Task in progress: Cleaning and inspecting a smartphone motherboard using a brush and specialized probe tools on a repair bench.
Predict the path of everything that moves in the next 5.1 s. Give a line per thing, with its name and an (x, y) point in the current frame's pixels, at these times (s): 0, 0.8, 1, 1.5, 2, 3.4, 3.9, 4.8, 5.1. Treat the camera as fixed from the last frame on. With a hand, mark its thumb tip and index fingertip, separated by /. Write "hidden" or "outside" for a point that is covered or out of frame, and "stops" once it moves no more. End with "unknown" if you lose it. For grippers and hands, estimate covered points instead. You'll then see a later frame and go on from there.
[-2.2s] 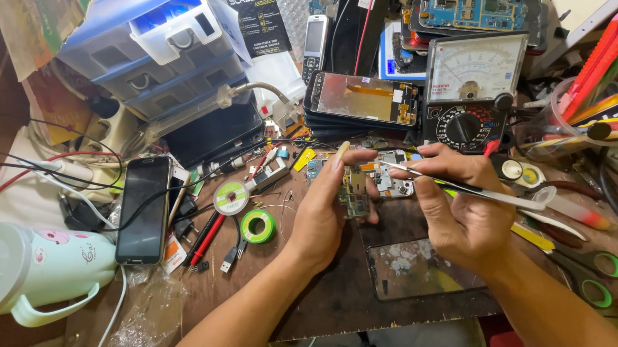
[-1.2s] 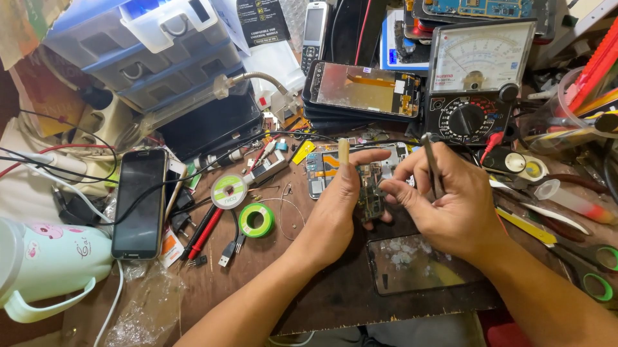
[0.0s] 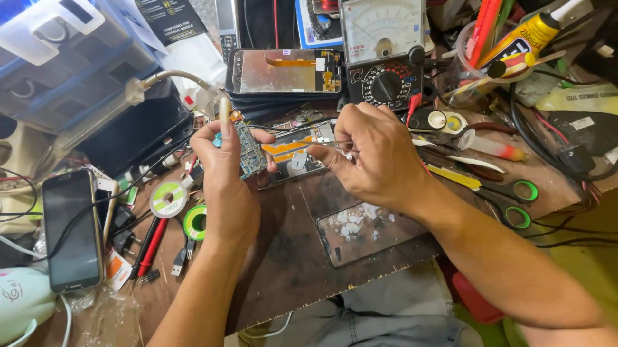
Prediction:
smartphone motherboard: (245, 149) (288, 149) (304, 155) (307, 155) (300, 152) (310, 156) (308, 156) (303, 152) (303, 153)
metal tweezers: (338, 144) (370, 190) (377, 188) stops
white and black toothbrush: (449, 155) (449, 155) (441, 155) (452, 144) (361, 122) (371, 132) (366, 139) (376, 133) (382, 122)
left hand: (224, 124)/(231, 131) (317, 167)/(286, 117) (334, 180)/(309, 124) (331, 184)/(308, 123) (327, 178)/(299, 123) (340, 182)/(311, 127) (338, 183)/(309, 128) (335, 178)/(300, 124) (336, 176)/(302, 125)
right hand: (312, 152)/(345, 147) (380, 189)/(392, 159) (429, 156)/(440, 139) (438, 131)/(441, 124) (364, 99)/(398, 118) (379, 92)/(416, 134) (373, 102)/(407, 138) (385, 93)/(418, 136) (396, 81)/(431, 130)

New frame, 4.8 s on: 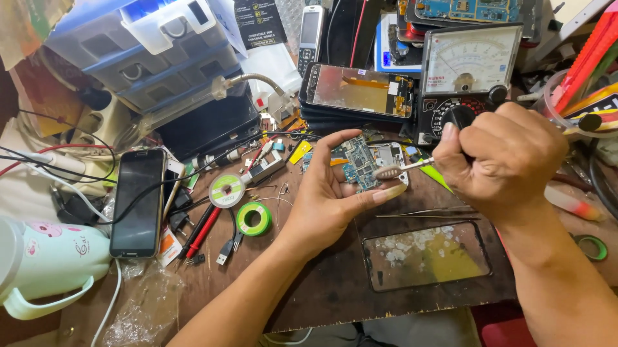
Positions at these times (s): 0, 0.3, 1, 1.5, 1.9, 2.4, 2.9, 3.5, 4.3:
smartphone motherboard: (359, 163) (360, 164) (374, 172) (370, 173) (371, 174) (372, 175) stops
white and black toothbrush: (446, 157) (454, 147) (440, 151) (424, 168) (423, 165) (445, 140) (424, 159) (424, 156) (438, 142)
left hand: (389, 194)/(361, 136) (390, 192)/(362, 138) (398, 206)/(383, 147) (398, 206)/(380, 148) (396, 206)/(380, 146) (392, 208)/(379, 150) (390, 210)/(380, 150) stops
right hand: (454, 120)/(480, 168) (467, 110)/(495, 163) (451, 116)/(474, 162) (422, 137)/(453, 175) (423, 132)/(452, 170) (463, 102)/(477, 153) (423, 126)/(453, 165) (426, 122)/(453, 165) (451, 107)/(470, 155)

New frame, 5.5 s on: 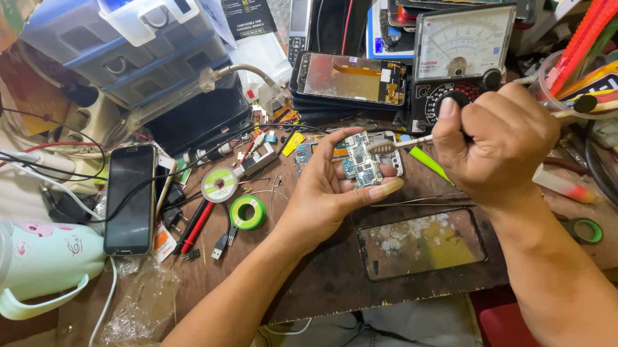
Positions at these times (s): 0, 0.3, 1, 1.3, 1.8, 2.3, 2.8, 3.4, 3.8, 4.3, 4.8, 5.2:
smartphone motherboard: (362, 160) (368, 166) (363, 163) (365, 163) (365, 163) (366, 163) (368, 166) (365, 164) (366, 160) (368, 167) (365, 162) (376, 181)
white and black toothbrush: (441, 136) (439, 136) (420, 162) (423, 160) (438, 139) (424, 153) (424, 153) (430, 139) (418, 156) (441, 132) (483, 110) (431, 154)
left hand: (385, 193)/(364, 134) (391, 197)/(373, 139) (373, 195)/(374, 138) (359, 198)/(376, 140) (388, 194)/(374, 137) (390, 197)/(376, 139) (393, 197)/(377, 141) (390, 196)/(374, 137) (391, 195)/(376, 138) (388, 197)/(377, 141) (387, 193)/(374, 133) (393, 210)/(386, 135)
right hand: (453, 99)/(476, 149) (450, 97)/(474, 145) (413, 126)/(444, 158) (415, 122)/(451, 158) (445, 101)/(478, 146) (422, 116)/(458, 155) (422, 118)/(459, 156) (434, 101)/(473, 145) (410, 119)/(452, 154) (448, 90)/(484, 140) (504, 77)/(471, 118) (385, 154)/(386, 127)

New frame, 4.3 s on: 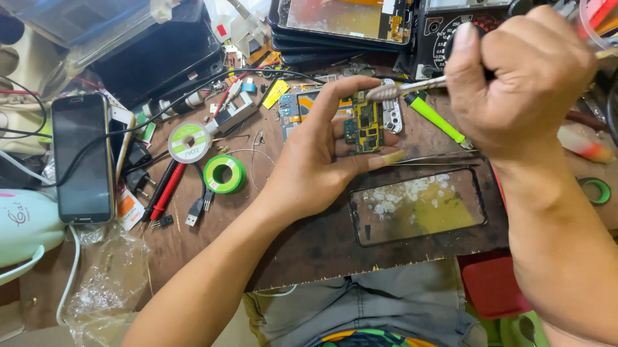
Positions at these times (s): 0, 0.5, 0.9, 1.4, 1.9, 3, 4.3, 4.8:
smartphone motherboard: (366, 123) (363, 117) (374, 140) (391, 100) (373, 98) (372, 109) (371, 112) (358, 102)
white and black toothbrush: (454, 81) (511, 51) (442, 107) (478, 77) (457, 108) (466, 90) (448, 81) (462, 57)
left hand: (387, 159)/(378, 90) (389, 155)/(376, 80) (395, 175)/(390, 83) (352, 118)/(333, 63) (338, 92)/(355, 99) (337, 101)/(360, 108) (367, 131)/(372, 94) (358, 118)/(350, 93)
right hand: (468, 25)/(504, 90) (551, 0)/(492, 63) (387, 108)/(390, 74) (413, 81)/(415, 57) (391, 102)/(411, 74) (405, 86)/(405, 79) (402, 85)/(407, 83) (471, 54)/(427, 65)

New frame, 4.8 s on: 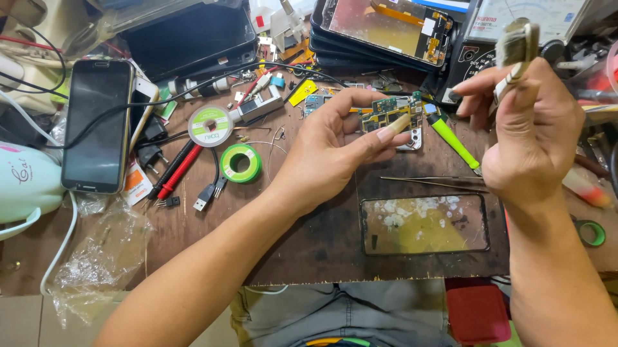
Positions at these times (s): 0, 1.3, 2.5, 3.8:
smartphone motherboard: (391, 115) (389, 127) (399, 119) (378, 116)
white and black toothbrush: (504, 89) (463, 119) (522, 104) (508, 136)
left hand: (390, 131)/(383, 105) (404, 141)/(397, 120) (397, 138)/(392, 108) (331, 77)/(383, 100)
right hand: (520, 88)/(464, 91) (450, 106)/(493, 107) (541, 101)/(508, 80) (466, 93)/(504, 73)

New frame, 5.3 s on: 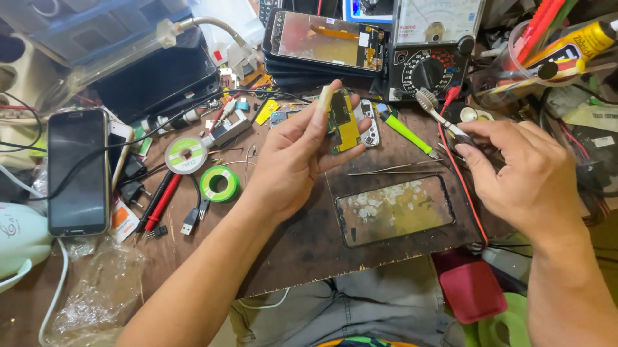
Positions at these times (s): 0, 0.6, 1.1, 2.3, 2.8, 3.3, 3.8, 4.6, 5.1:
smartphone motherboard: (342, 120) (335, 126) (332, 128) (336, 130) (333, 133) (334, 135) (335, 135) (330, 132) (330, 130)
white and black toothbrush: (464, 138) (451, 148) hidden (471, 163) stops
left hand: (324, 117)/(340, 85) (318, 112)/(328, 90) (315, 115)/(334, 103) (317, 116)/(338, 107) (321, 111)/(330, 103) (323, 114)/(327, 107) (326, 117)/(331, 107) (324, 115)/(326, 108) (321, 113)/(323, 109)
right hand: (464, 145)/(466, 127) (448, 132)/(457, 119) (358, 137)/(349, 128) (355, 142)/(347, 134) (352, 141)/(341, 131) (351, 143)/(340, 133) (354, 146)/(341, 136) (351, 146)/(338, 133) (354, 147)/(338, 130)

